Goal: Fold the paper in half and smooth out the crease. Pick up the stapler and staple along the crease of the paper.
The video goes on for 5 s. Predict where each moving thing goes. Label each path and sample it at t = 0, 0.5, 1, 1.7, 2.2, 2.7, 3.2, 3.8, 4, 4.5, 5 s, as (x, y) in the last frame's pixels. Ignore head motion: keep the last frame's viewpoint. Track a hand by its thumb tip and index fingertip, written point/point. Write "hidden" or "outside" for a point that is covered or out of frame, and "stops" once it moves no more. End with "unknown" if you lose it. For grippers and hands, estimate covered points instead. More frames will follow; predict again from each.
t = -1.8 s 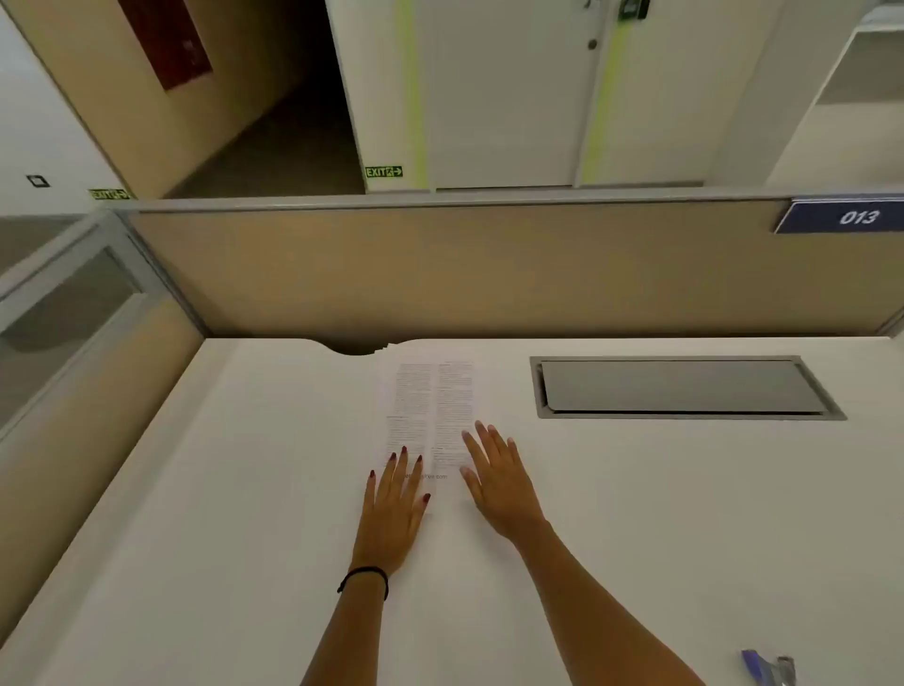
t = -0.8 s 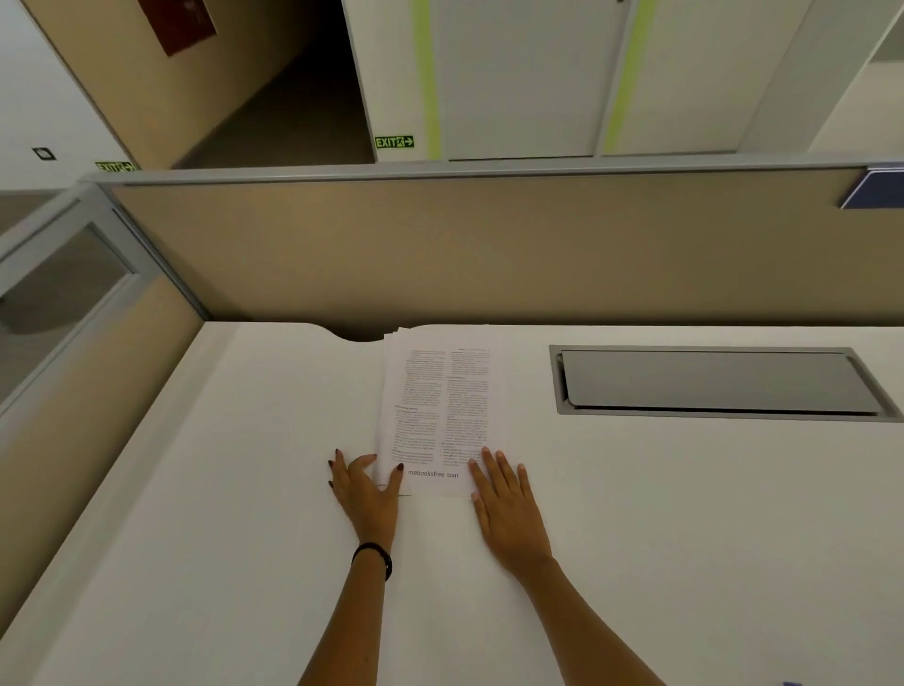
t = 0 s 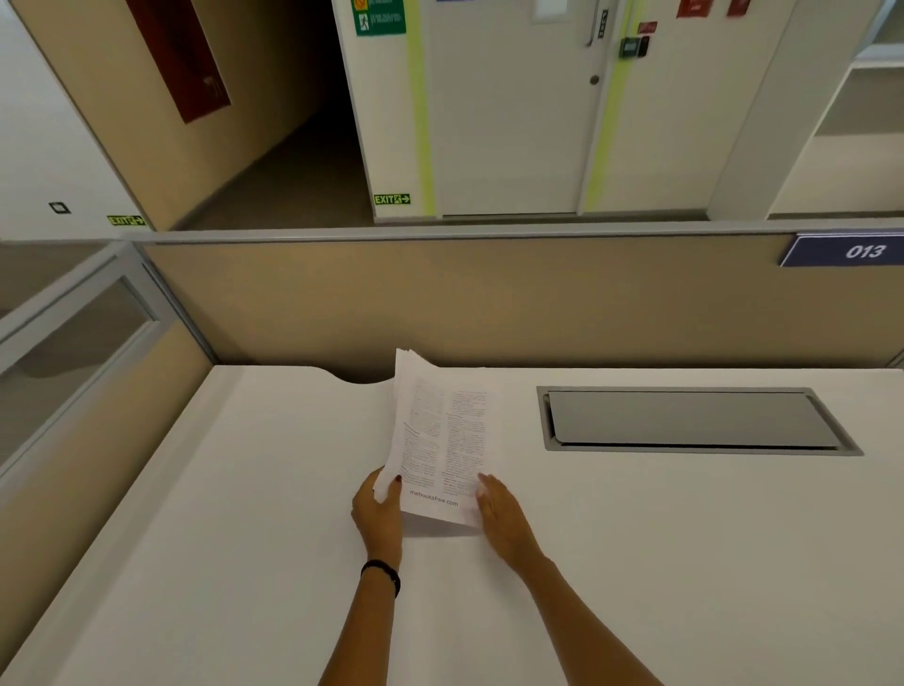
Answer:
stack of printed paper sheets: (442, 443) (473, 483) (522, 568) (492, 683) outside outside (502, 685) outside outside outside (501, 669)
left hand: (401, 475)/(395, 464) (426, 524)/(433, 497) (454, 654)/(477, 610) outside outside outside outside outside outside outside outside
right hand: (478, 489)/(477, 473) (545, 406)/(539, 400) (631, 510)/(582, 511) outside outside outside outside outside outside outside outside

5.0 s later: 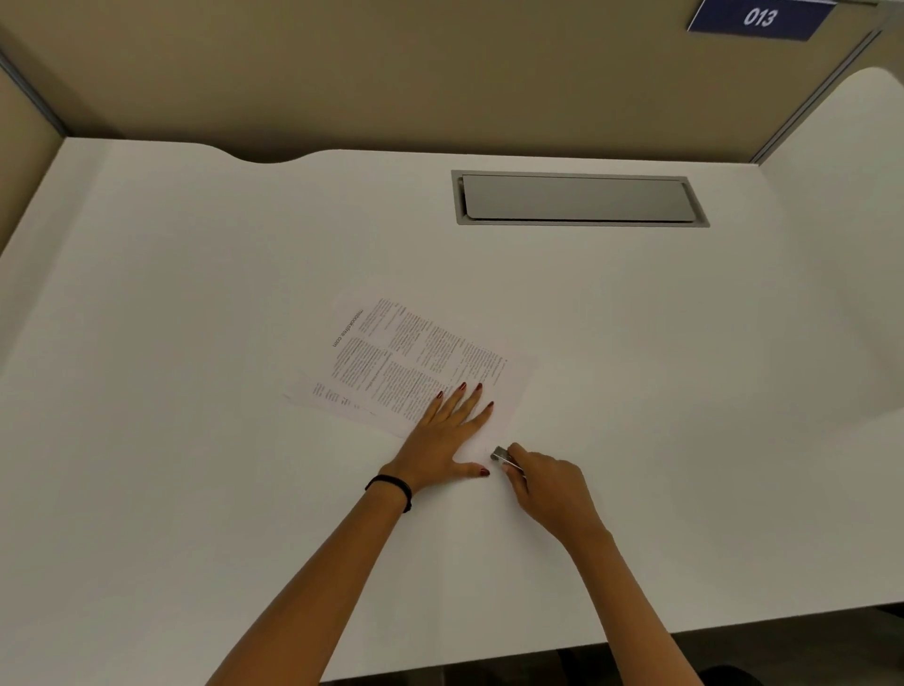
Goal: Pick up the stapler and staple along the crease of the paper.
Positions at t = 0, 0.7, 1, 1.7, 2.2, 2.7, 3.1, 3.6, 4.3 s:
stack of printed paper sheets: (414, 372) (416, 370) (415, 370) (414, 371) (429, 362) stops
small blue and silver stapler: (510, 464) (498, 455) (495, 455) (515, 465) (502, 456) (492, 456) (486, 460) (502, 450) (490, 458)
left hand: (490, 469)/(490, 399) (489, 469)/(495, 402) (491, 470)/(494, 401) (487, 470)/(493, 400) (483, 472)/(502, 404) (483, 473)/(502, 408) (484, 472)/(501, 404) (484, 459)/(502, 419) (484, 465)/(502, 415)
right hand: (507, 459)/(513, 461) (502, 457)/(504, 456) (498, 462)/(499, 461) (499, 443)/(508, 466) (500, 450)/(503, 450) (493, 459)/(496, 458) (492, 481)/(495, 472) (500, 443)/(495, 436) (501, 476)/(498, 470)

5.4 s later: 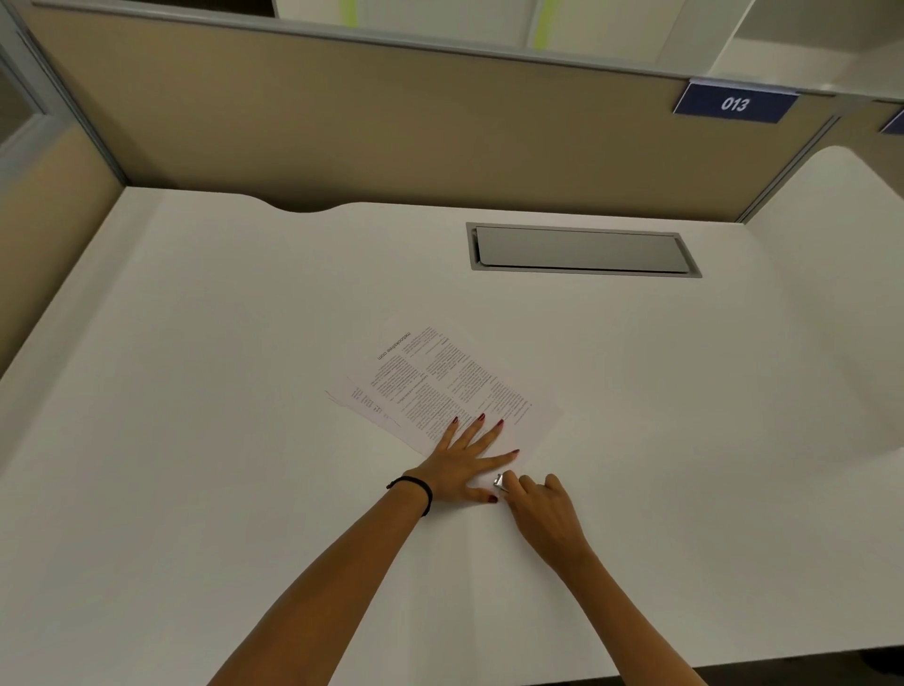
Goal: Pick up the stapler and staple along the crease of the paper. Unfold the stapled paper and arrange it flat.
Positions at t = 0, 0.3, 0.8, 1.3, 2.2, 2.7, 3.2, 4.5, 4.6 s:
stack of printed paper sheets: (444, 396) (444, 397) (442, 398) (442, 398) (430, 407) (427, 410) (425, 409) (527, 373) (526, 375)
small blue and silver stapler: (501, 484) (519, 480) (504, 485) (508, 486) (558, 489) (636, 464) (653, 446) (676, 485) (676, 485)
left hand: (497, 495)/(513, 444) (496, 496)/(514, 444) (497, 496)/(513, 443) (496, 497)/(512, 444) (462, 491)/(493, 449) (459, 494)/(487, 444) (462, 472)/(485, 439) (518, 332)/(525, 322) (538, 328)/(527, 317)
right hand: (522, 512)/(514, 493) (523, 481)/(523, 487) (503, 482)/(502, 474) (505, 479)/(508, 486) (566, 462)/(552, 472) (632, 456)/(626, 461) (649, 438)/(646, 441) (525, 319)/(534, 305) (517, 318)/(533, 306)

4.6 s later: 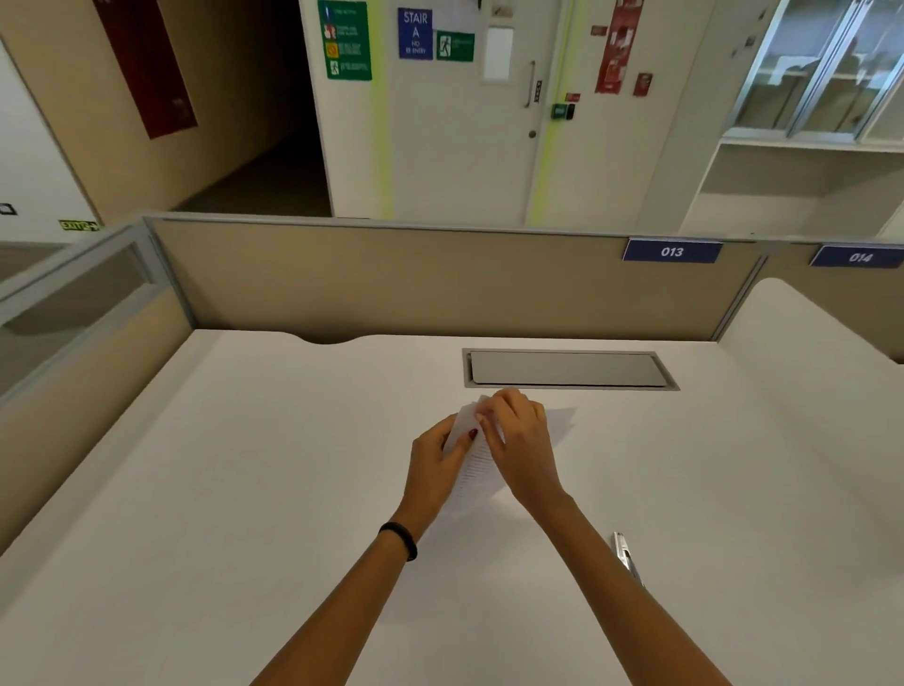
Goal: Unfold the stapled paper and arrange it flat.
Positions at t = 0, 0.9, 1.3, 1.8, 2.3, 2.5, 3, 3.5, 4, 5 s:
stack of printed paper sheets: (479, 470) (480, 435) (488, 449) (496, 448) (514, 445) (521, 451) (521, 454) (511, 456) (438, 450) (152, 502)
left hand: (479, 427)/(477, 420) (481, 403)/(473, 388) (491, 391)/(483, 390) (495, 385)/(492, 384) (513, 376)/(512, 383) (515, 378)/(521, 386) (514, 373)/(514, 383) (501, 374)/(503, 382) (402, 376)/(398, 389) (64, 450)/(75, 455)
right hand: (472, 421)/(486, 412) (480, 390)/(490, 381) (492, 378)/(495, 391) (497, 375)/(502, 383) (509, 390)/(518, 377) (510, 395)/(519, 375) (507, 386)/(510, 376) (528, 359)/(524, 364) (480, 386)/(479, 379) (119, 644)/(101, 656)

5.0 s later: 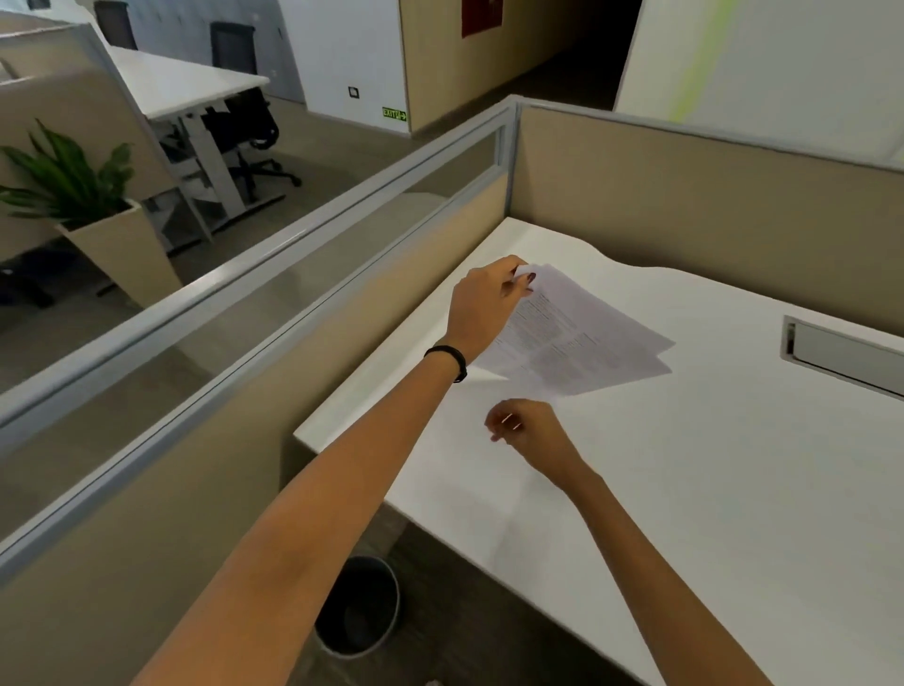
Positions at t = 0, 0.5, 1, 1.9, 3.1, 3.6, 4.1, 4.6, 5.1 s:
stack of printed paper sheets: (565, 337) (477, 347) (465, 349) (668, 355) outside outside (890, 390) (873, 413) (859, 440)
left hand: (527, 273)/(524, 280) (436, 293)/(438, 298) (425, 295)/(431, 298) (658, 278)/(657, 272) (865, 273)/(855, 277) outside/(892, 259) (872, 333)/(855, 317) (848, 348)/(844, 338) (810, 338)/(811, 354)
right hand: (498, 426)/(489, 428) (323, 466)/(325, 461) (322, 452)/(323, 448) (662, 386)/(652, 381) outside outside outside outside outside

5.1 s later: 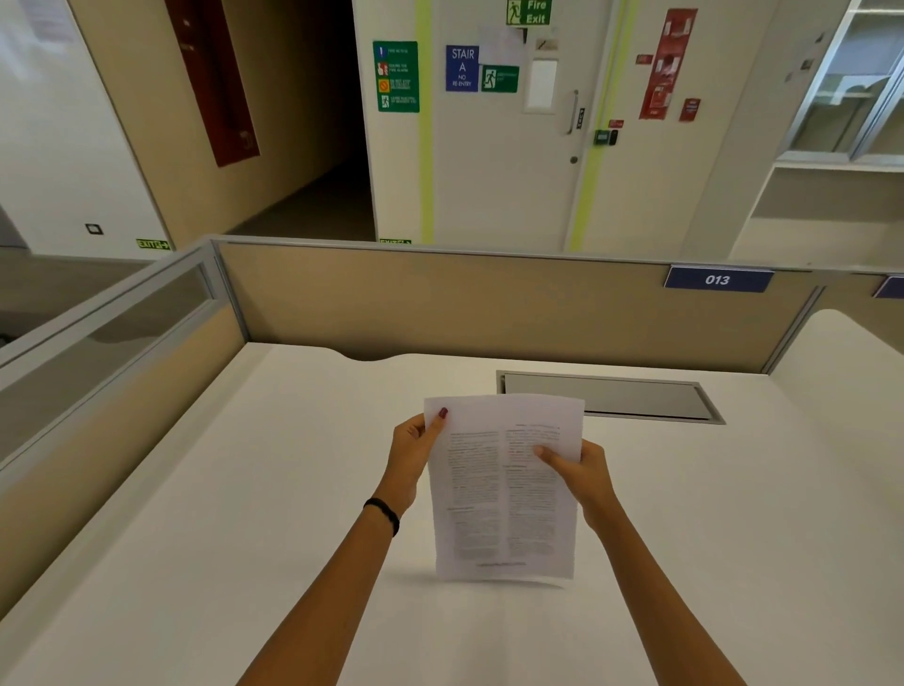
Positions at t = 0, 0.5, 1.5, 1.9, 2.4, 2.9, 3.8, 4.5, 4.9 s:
stack of printed paper sheets: (504, 489) (504, 474) (490, 512) (486, 539) (497, 567) (501, 571) (462, 569) (470, 578) (467, 565)
small blue and silver stapler: (658, 611) (658, 611) (658, 611) (658, 611) (658, 611) (667, 614) (589, 532) (556, 525) (606, 540)
left hand: (446, 415)/(455, 426) (435, 401)/(455, 408) (440, 426)/(448, 449) (453, 448)/(456, 475) (466, 467)/(472, 491) (479, 467)/(482, 494) (538, 510)/(535, 520) (530, 508)/(530, 516) (513, 491)/(511, 503)
right hand: (535, 448)/(538, 441) (535, 434)/(537, 427) (547, 464)/(543, 459) (622, 535)/(613, 534) (640, 616)/(680, 612) (655, 636)/(682, 642) (564, 534)/(567, 518) (542, 522)/(542, 527) (583, 539)/(597, 548)

